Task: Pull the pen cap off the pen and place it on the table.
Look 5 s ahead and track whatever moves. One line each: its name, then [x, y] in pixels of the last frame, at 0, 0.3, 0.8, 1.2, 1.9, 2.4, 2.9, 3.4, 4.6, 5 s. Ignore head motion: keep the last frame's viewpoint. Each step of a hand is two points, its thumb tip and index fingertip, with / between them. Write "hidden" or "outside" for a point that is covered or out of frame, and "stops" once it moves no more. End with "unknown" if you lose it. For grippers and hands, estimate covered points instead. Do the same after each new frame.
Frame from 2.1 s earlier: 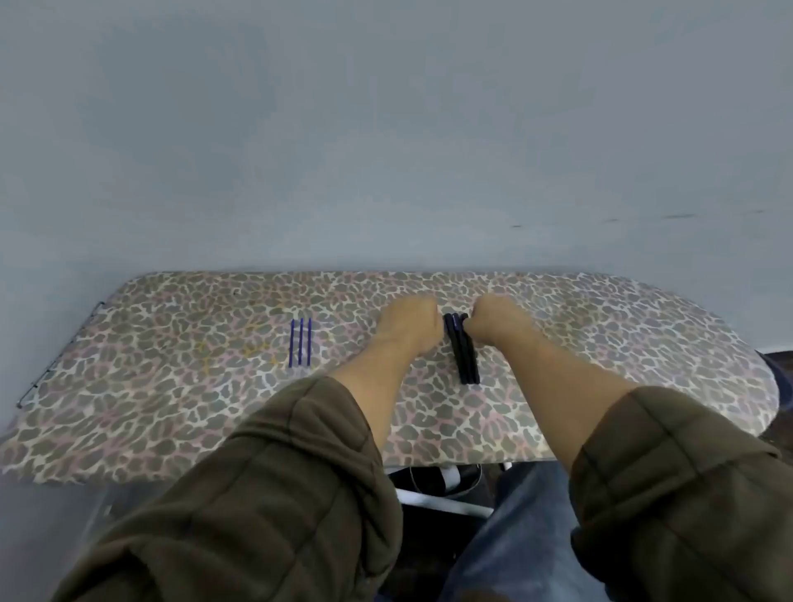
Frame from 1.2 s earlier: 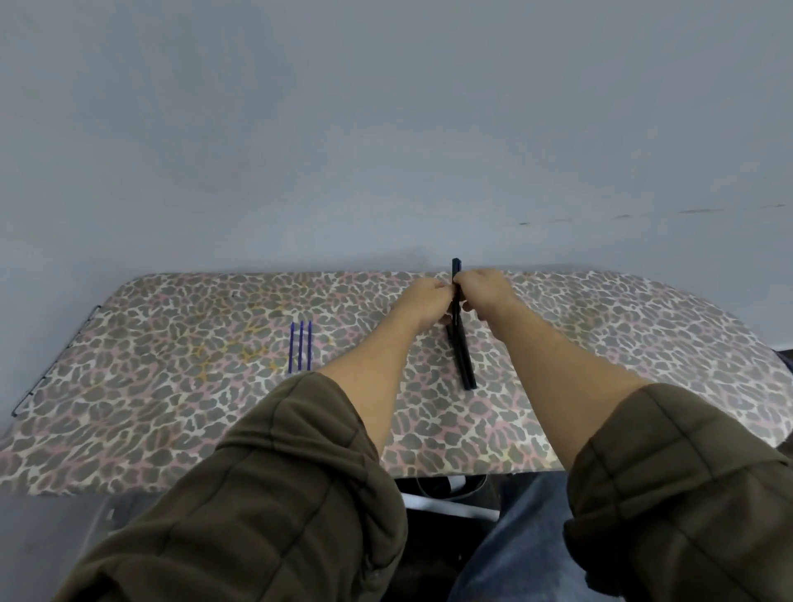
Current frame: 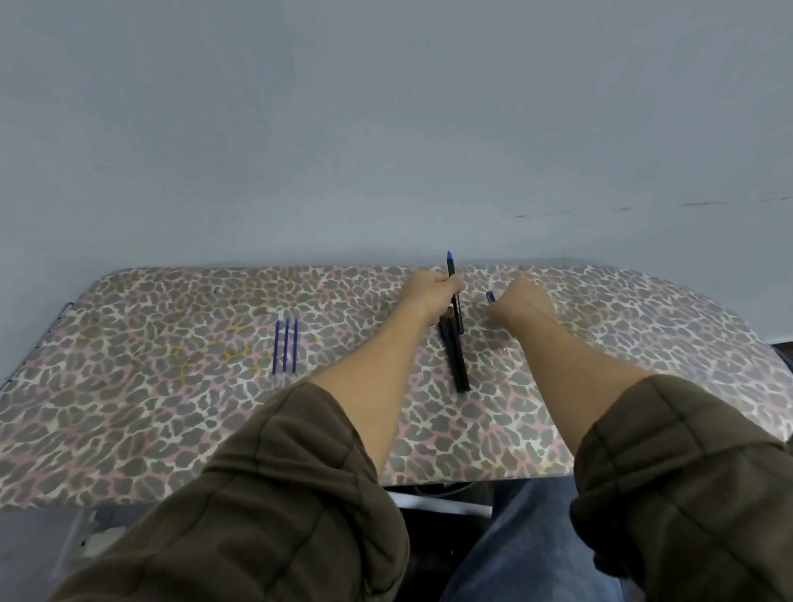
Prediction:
black pen barrel: [457, 310] [467, 312] [481, 303] [492, 291] [488, 290] [482, 289] [486, 287] stops
blue and black pen tip section: [450, 263] [457, 267] [480, 250] [496, 233] [491, 231] [488, 230] [492, 227] [496, 224] [539, 226] [521, 303]
left hand: [457, 280]/[455, 296] [465, 279]/[464, 295] [491, 266]/[476, 290] [498, 251]/[494, 280] [494, 251]/[499, 269] [489, 250]/[494, 265] [492, 248]/[497, 262] [494, 247]/[500, 262] [493, 253]/[495, 246] [491, 264]/[491, 258]
right hand: [497, 307]/[507, 313] [493, 315]/[510, 315] [471, 245]/[485, 268] [495, 229]/[484, 246] [484, 232]/[505, 210] [488, 232]/[506, 207] [489, 227]/[508, 203] [495, 230]/[507, 203] [540, 228]/[538, 221] [526, 297]/[521, 296]

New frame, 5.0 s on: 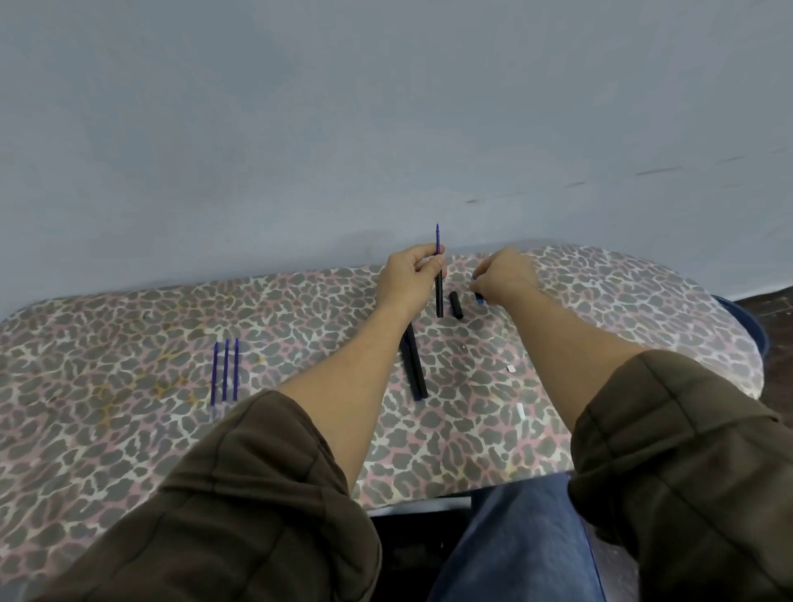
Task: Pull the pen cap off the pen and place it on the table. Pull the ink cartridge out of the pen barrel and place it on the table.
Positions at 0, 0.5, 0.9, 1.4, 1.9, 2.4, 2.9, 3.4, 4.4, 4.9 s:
black pen barrel: [439, 289] [432, 294] [436, 292] [452, 288] [446, 310] [446, 319] [442, 320] [444, 316] [441, 318] [439, 320]
blue ink cartridge: [437, 240] [429, 246] [433, 244] [457, 229] [504, 257] [508, 300] [503, 307] [503, 306] [493, 315] [493, 315]
black pen barrel: [420, 376] [420, 376] [420, 376] [420, 376] [420, 376] [420, 376] [420, 376] [420, 376] [418, 378] [385, 268]
black pen cap: [410, 336] [410, 336] [410, 336] hidden hidden hidden hidden hidden [400, 335] [384, 193]
left hand: [439, 259]/[441, 252] [433, 265]/[434, 259] [437, 262]/[438, 255] [459, 250]/[454, 244] [437, 273]/[427, 288] [426, 293]/[420, 298] [428, 293]/[420, 294] [439, 282]/[418, 288] [378, 296]/[369, 307] [403, 222]/[411, 242]
right hand: [484, 288]/[479, 287] [483, 295]/[478, 292] [471, 255]/[476, 270] [465, 215]/[463, 222] [501, 233]/[505, 239] [500, 281]/[507, 286] [496, 290]/[504, 291] [489, 279]/[500, 286] [412, 337]/[422, 341] [394, 217]/[399, 229]

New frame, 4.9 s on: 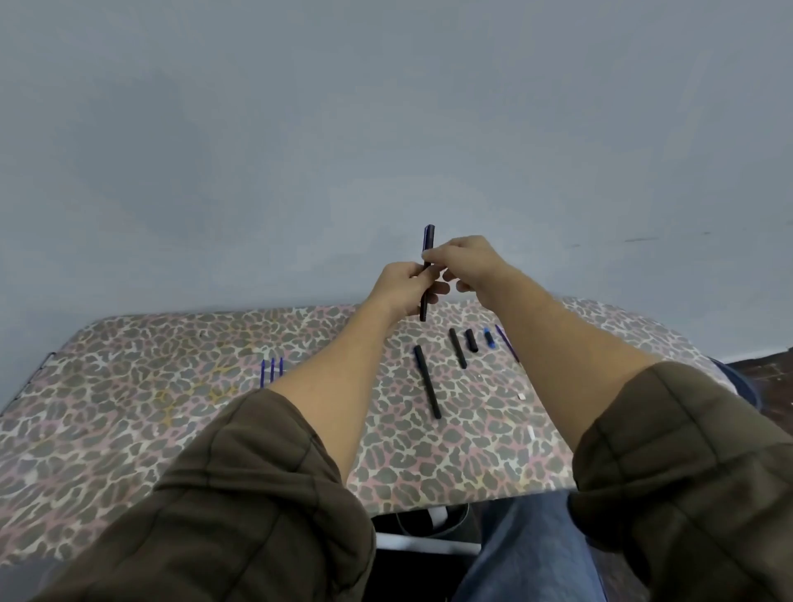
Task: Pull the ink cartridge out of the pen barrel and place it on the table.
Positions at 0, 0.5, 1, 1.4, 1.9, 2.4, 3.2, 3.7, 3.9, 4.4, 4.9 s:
black pen barrel: [424, 297] [428, 292] [442, 302] [441, 319] [449, 324] [449, 324] [460, 311] [475, 306] [470, 309] stops
black pen cap: [429, 238] [436, 225] [489, 242] [496, 372] [490, 381] stops
blue and black pen tip section: hidden hidden [445, 248] [444, 269] [454, 276] [457, 276] [464, 265] [480, 258] [483, 260] [483, 259] [472, 258]
left hand: [437, 263]/[441, 280] [437, 244]/[451, 268] [445, 259]/[455, 279] [444, 279]/[453, 295] [450, 285]/[461, 303] [453, 286]/[462, 304] [473, 282]/[462, 291] [484, 277]/[475, 284] [480, 281]/[475, 294] [475, 281]/[481, 292] [469, 278]/[476, 286]
right hand: [429, 259]/[431, 269] [437, 234]/[436, 250] [488, 249]/[488, 260] [492, 372]/[510, 372] [485, 384]/[502, 384] [489, 342]/[501, 351] [452, 262]/[468, 276] [475, 253]/[475, 266] [478, 255]/[479, 270] [472, 258]/[469, 257] [471, 259]/[491, 224]

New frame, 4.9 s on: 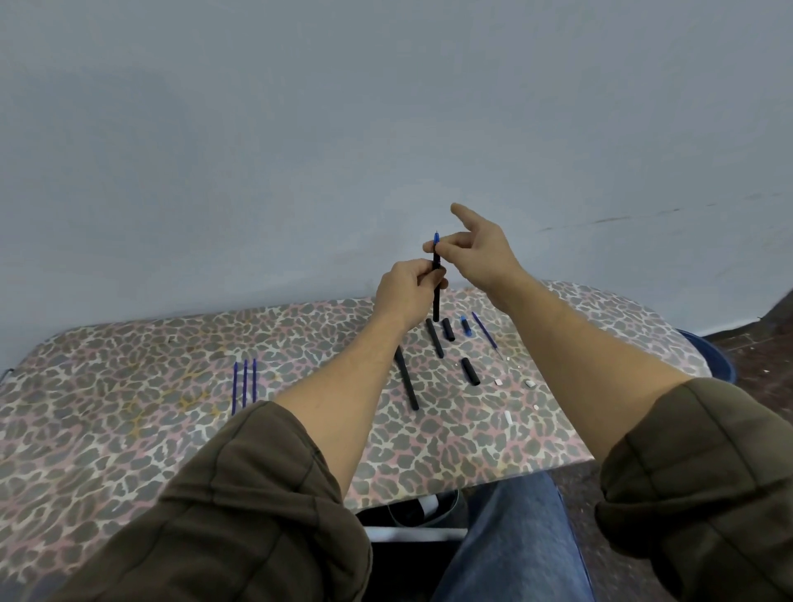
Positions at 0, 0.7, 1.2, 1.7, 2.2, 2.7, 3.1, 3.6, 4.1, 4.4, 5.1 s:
black pen barrel: [436, 295] [436, 294] [435, 295] [434, 302] [444, 304] [450, 314] [448, 316] [452, 305] [453, 305] [442, 344] [448, 392]
blue and black pen tip section: [436, 247] [439, 243] [441, 237] [460, 208] [491, 338] [491, 370] [493, 372] [489, 367] stops
blue ink cartridge: hidden hidden hidden [442, 252] [447, 253] [451, 268] [448, 268] [455, 255] [477, 232] [510, 256] [518, 382]
left hand: [438, 267]/[446, 275] [437, 266]/[447, 270] [434, 270]/[441, 262] [433, 276]/[443, 266] [442, 277]/[449, 267] [446, 289]/[452, 280] [444, 290]/[448, 281] [449, 276]/[459, 267] [455, 277]/[453, 274] [442, 316]/[428, 322] [439, 364]/[428, 369]
right hand: [439, 248]/[458, 212] [436, 248]/[448, 214] [450, 242]/[452, 209] [459, 213]/[460, 197] [489, 332]/[494, 332] [488, 365]/[494, 360] [483, 372]/[495, 361] [461, 268]/[461, 274] [480, 217]/[479, 222] [512, 250]/[511, 255] [506, 369]/[521, 371]

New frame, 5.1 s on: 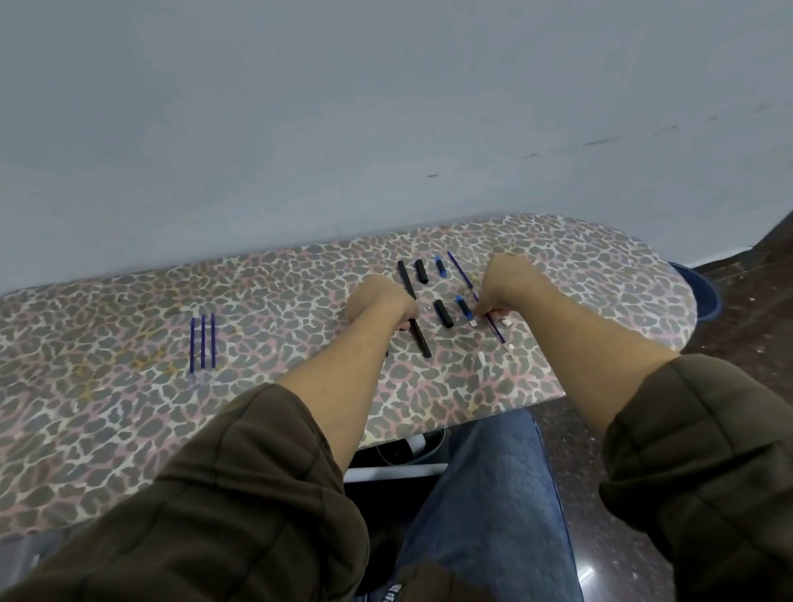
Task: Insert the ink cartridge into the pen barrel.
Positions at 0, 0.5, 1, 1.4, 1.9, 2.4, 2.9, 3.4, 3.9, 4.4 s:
black pen barrel: [377, 336] [377, 336] [377, 336] [377, 336] [379, 335] [365, 220] [365, 203] [359, 222] [289, 245] [272, 259]
black pen cap: [359, 297] [359, 297] [359, 297] [359, 297] [349, 296] [353, 142] [367, 108] [423, 88] [342, 257] [325, 289]
blue and black pen tip section: hidden hidden hidden hidden hidden hidden hidden [367, 152] [282, 186] [266, 206]
left hand: [410, 308]/[399, 314] [420, 314]/[404, 315] [428, 314]/[409, 317] [355, 268]/[353, 277] [323, 266]/[329, 278] [363, 187]/[381, 198] [380, 146]/[390, 182] [368, 172]/[386, 194] [285, 201]/[306, 217] [271, 219]/[290, 233]
right hand: [481, 310]/[496, 311] [483, 314]/[495, 311] [480, 316]/[494, 310] [430, 269]/[436, 276] [371, 300]/[377, 300] [372, 180]/[377, 186] [376, 130]/[381, 157] [431, 105]/[421, 125] [362, 255]/[366, 259] [344, 288]/[347, 285]

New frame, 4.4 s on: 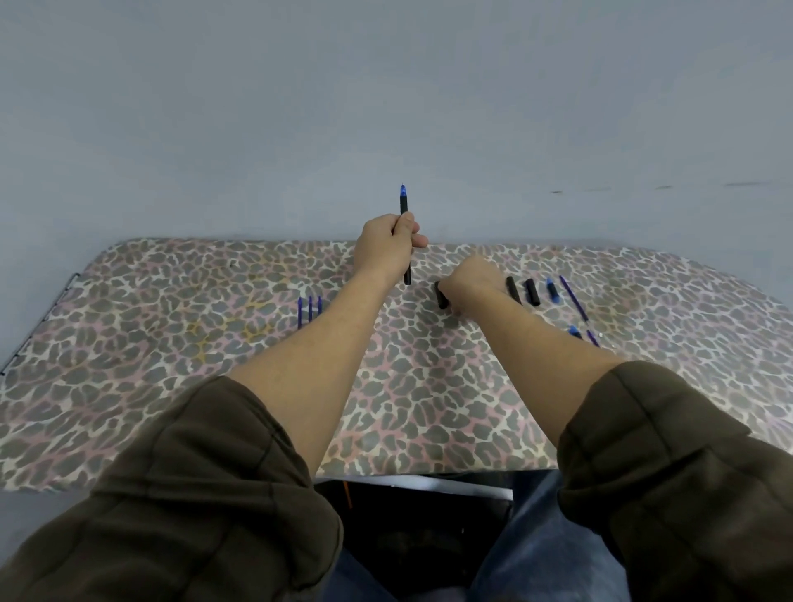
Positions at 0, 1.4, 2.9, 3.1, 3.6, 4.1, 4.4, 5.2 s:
black pen barrel: [406, 257] [480, 231] [479, 228] [475, 227] [472, 228] [472, 234] [453, 240] [421, 259]
blue and black pen tip section: [403, 200] [492, 158] [490, 155] [482, 153] [485, 154] [494, 129] [523, 72] [465, 295]
blue ink cartridge: hidden hidden hidden hidden hidden [484, 173] [466, 171] [422, 200]
left hand: [405, 214]/[418, 231] [491, 183]/[497, 205] [484, 177]/[494, 192] [479, 176]/[490, 190] [477, 179]/[488, 191] [472, 188]/[486, 181] [455, 197]/[467, 191] [419, 222]/[426, 219]
right hand: [449, 294]/[456, 293] [492, 158]/[484, 176] [492, 155]/[500, 114] [489, 156]/[501, 110] [485, 158]/[493, 122] [496, 129]/[499, 102] [526, 80]/[526, 52] [470, 292]/[470, 290]

